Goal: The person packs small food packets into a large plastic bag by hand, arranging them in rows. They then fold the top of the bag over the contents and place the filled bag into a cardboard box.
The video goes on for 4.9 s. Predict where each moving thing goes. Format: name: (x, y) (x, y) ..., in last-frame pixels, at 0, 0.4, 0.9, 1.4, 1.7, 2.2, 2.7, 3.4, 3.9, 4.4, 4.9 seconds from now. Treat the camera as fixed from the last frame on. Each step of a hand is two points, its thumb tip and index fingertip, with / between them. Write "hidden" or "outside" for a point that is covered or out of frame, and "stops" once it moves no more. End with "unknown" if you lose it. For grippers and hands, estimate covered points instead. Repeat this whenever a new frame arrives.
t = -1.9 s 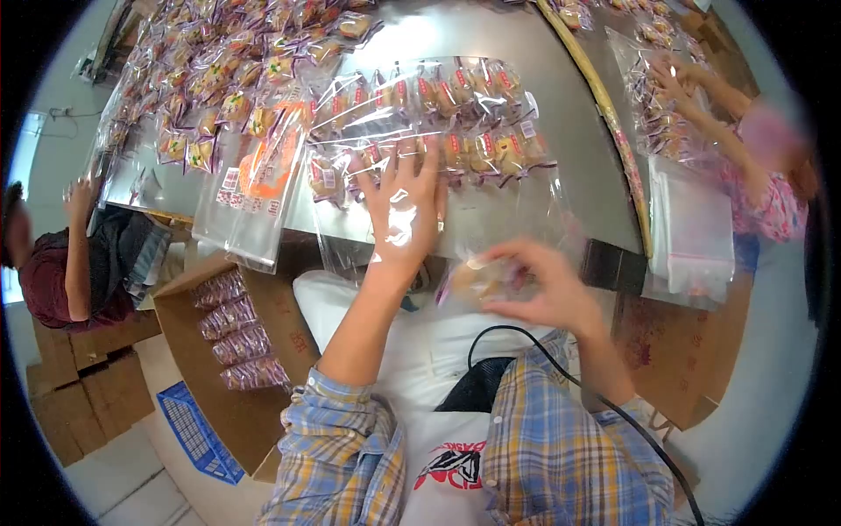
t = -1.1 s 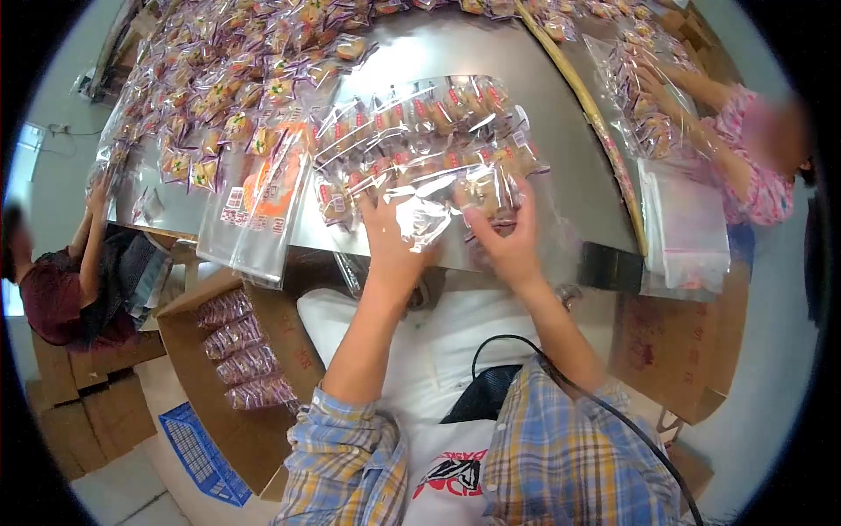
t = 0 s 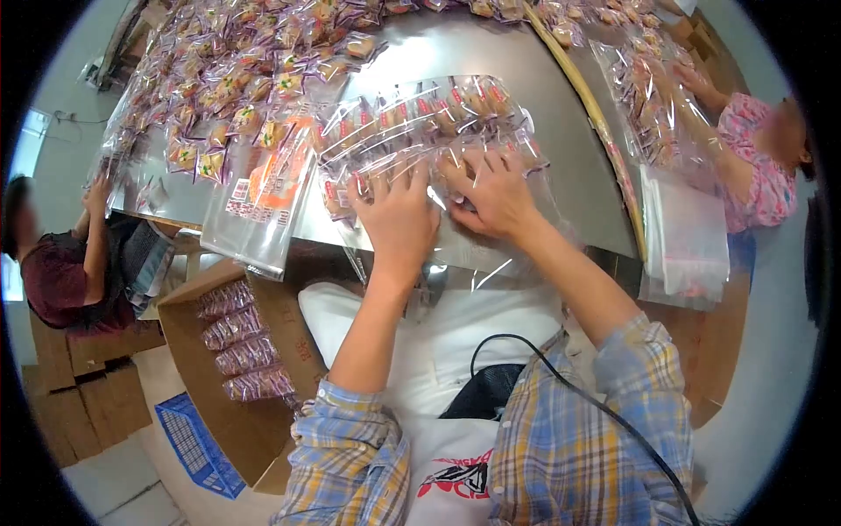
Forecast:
left hand: (432, 197)/(425, 155) (424, 181)/(417, 158) (419, 179)/(408, 153) (432, 187)/(419, 153) (448, 189)/(438, 146) (448, 190)/(445, 147) (504, 198)/(508, 157) (519, 202)/(538, 164) (519, 207)/(533, 173) (415, 200)/(396, 166) (403, 177)/(384, 151)
right hand: (453, 201)/(436, 159) (460, 188)/(445, 157) (457, 185)/(447, 157) (452, 178)/(432, 146) (489, 179)/(470, 148) (481, 208)/(468, 186) (547, 219)/(553, 204) (549, 241)/(551, 226) (557, 244)/(562, 236) (449, 229)/(458, 180) (413, 177)/(420, 148)

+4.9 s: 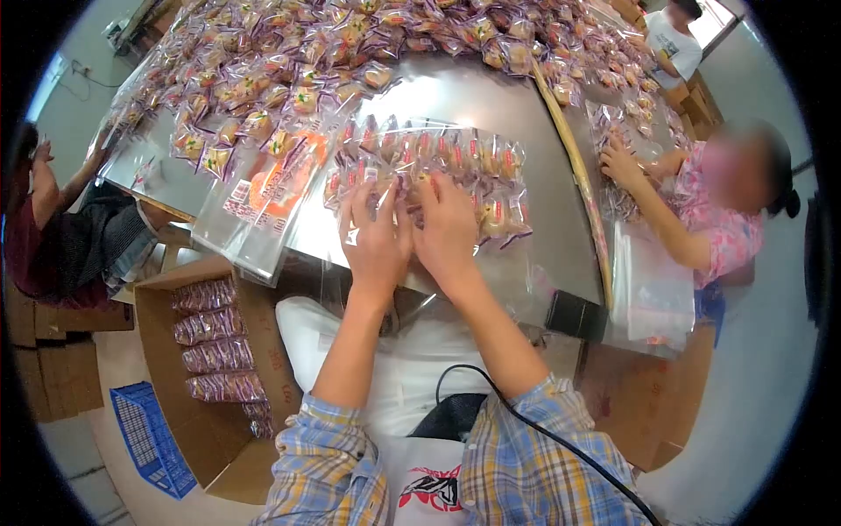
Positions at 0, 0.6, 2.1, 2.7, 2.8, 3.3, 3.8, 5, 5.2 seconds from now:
left hand: (402, 208)/(390, 181) (386, 210)/(383, 185) (410, 226)/(406, 191) (405, 221)/(407, 189) (407, 220)/(408, 190) (404, 208)/(402, 188) (396, 209)/(387, 183) (391, 219)/(385, 176) (380, 216)/(373, 171)
right hand: (410, 209)/(421, 183) (402, 219)/(402, 172) (432, 206)/(446, 184) (431, 204)/(446, 183) (426, 210)/(444, 184) (426, 220)/(440, 190) (420, 215)/(424, 186) (402, 217)/(405, 165) (396, 220)/(397, 174)

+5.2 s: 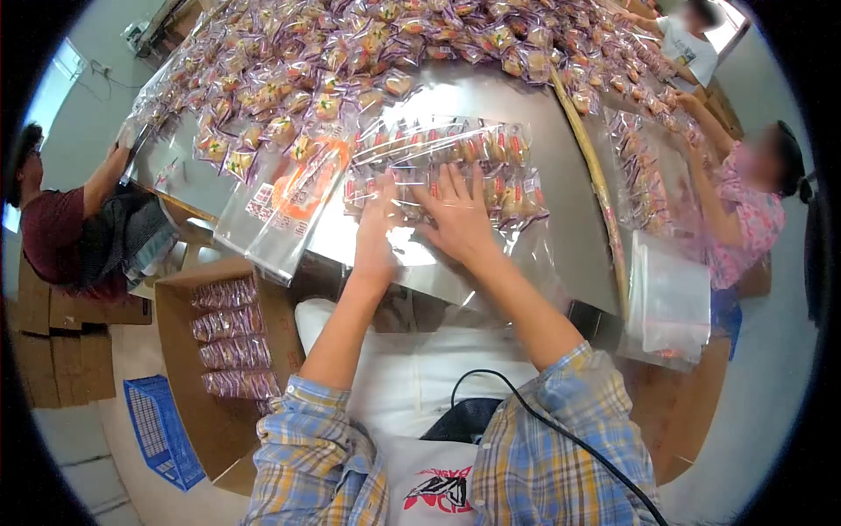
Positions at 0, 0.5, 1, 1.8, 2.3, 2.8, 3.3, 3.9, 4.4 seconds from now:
large clear plastic bag with rows of snack packets: (444, 200) (441, 200) (446, 198) (455, 196) (460, 195) stops
left hand: (399, 222)/(393, 177) (374, 216)/(350, 208) (355, 199)/(358, 187) (404, 217)/(401, 184) (414, 214)/(416, 186) (417, 217)/(419, 178) (427, 210)/(429, 181) (409, 207)/(414, 175) (402, 216)/(414, 187)
right hand: (415, 226)/(417, 181) (415, 221)/(403, 185) (416, 220)/(407, 194) (431, 221)/(420, 197) (440, 224)/(434, 195) (438, 217)/(436, 190) (442, 213)/(441, 184) (427, 217)/(428, 182) (433, 206)/(425, 181)

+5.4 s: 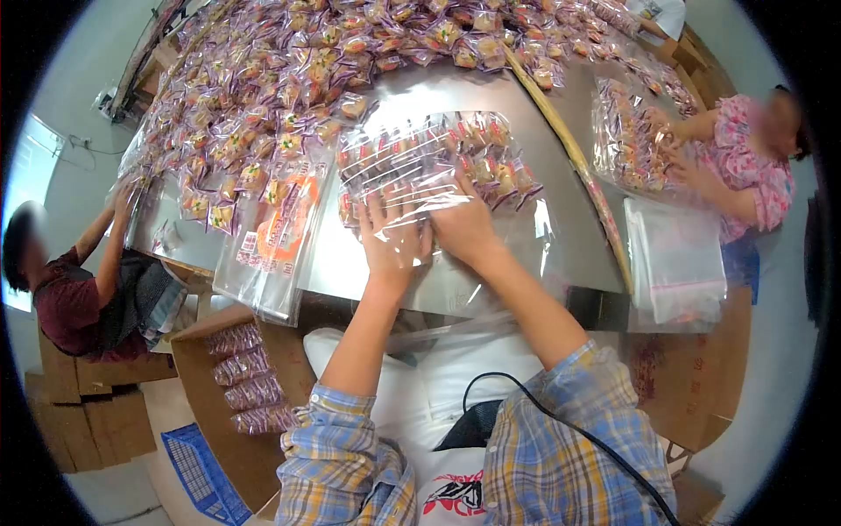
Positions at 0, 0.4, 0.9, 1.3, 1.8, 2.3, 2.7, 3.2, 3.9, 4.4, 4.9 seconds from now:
left hand: (423, 222)/(404, 188) (438, 219)/(421, 181) (435, 209)/(424, 174) (427, 201)/(430, 170) (423, 204)/(422, 175) (433, 200)/(427, 170) (436, 206)/(443, 168) (446, 202)/(452, 172) (479, 202)/(486, 165) (487, 206)/(486, 173) (502, 219)/(506, 173)
right hand: (436, 218)/(420, 188) (456, 210)/(448, 180) (456, 196)/(447, 177) (455, 203)/(449, 183) (454, 201)/(448, 174) (447, 204)/(451, 181) (490, 202)/(487, 177) (481, 197)/(475, 170) (499, 225)/(504, 183) (532, 225)/(539, 209) (544, 233)/(542, 223)

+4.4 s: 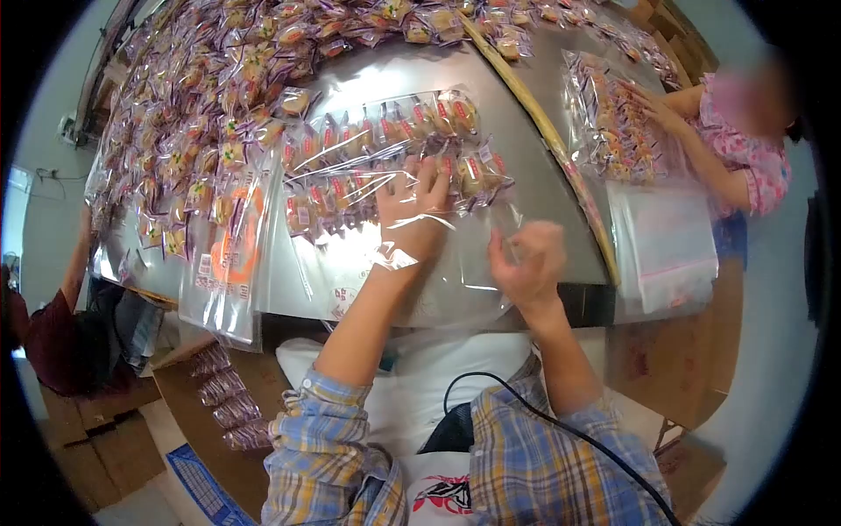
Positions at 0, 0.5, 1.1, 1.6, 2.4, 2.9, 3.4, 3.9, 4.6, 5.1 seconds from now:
large clear plastic bag with rows of snack packets: (394, 187) (396, 193) (408, 203) (408, 202) (410, 197) (412, 196) (414, 197) (415, 198) (409, 202) (410, 216)
left hand: (447, 203)/(443, 167) (465, 217)/(465, 166) (477, 217)/(478, 175) (441, 212)/(433, 172) (395, 227)/(391, 186) (389, 228)/(390, 191) (415, 225)/(409, 186) (399, 227)/(400, 192) (327, 301)/(323, 277) (312, 314)/(308, 299)
right hand: (498, 227)/(506, 209) (514, 233)/(510, 223) (526, 258)/(526, 246) (446, 275)/(447, 237) (437, 207)/(433, 182) (420, 219)/(409, 184) (432, 219)/(421, 175) (424, 207)/(415, 170) (337, 245)/(320, 219) (386, 274)/(373, 252)

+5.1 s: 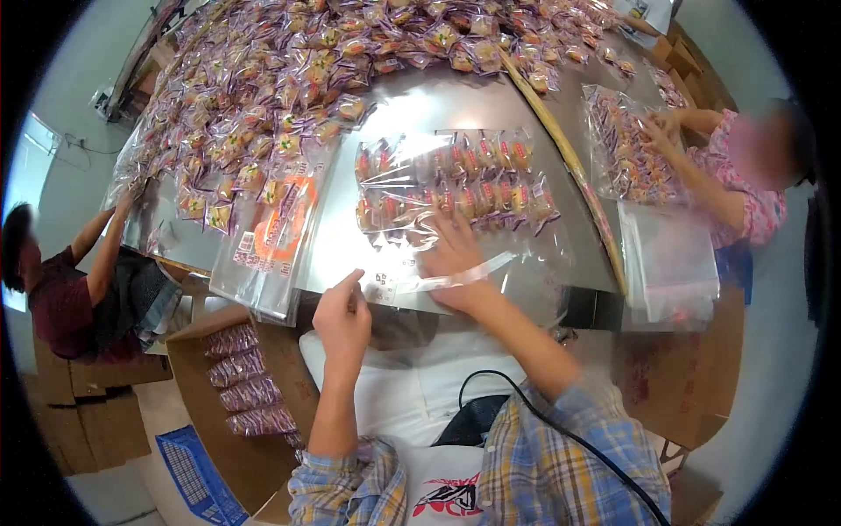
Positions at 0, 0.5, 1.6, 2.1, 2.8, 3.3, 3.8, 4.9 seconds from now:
large clear plastic bag with rows of snack packets: (455, 210) (453, 217) (456, 228) (462, 232) (451, 226) (451, 227) (448, 223) (448, 219)
left hand: (357, 288)/(357, 272) (523, 281)/(531, 252) (530, 252)/(535, 229) (505, 270)/(506, 227) (428, 253)/(434, 227) (421, 244)/(430, 218) (420, 238)/(422, 212) (406, 249)/(407, 210)
right hand: (427, 261)/(419, 240) (557, 244)/(558, 230) (565, 270)/(564, 259) (543, 311)/(550, 299) (454, 245)/(454, 221) (440, 255)/(442, 223) (449, 239)/(442, 218) (450, 242)/(438, 215)

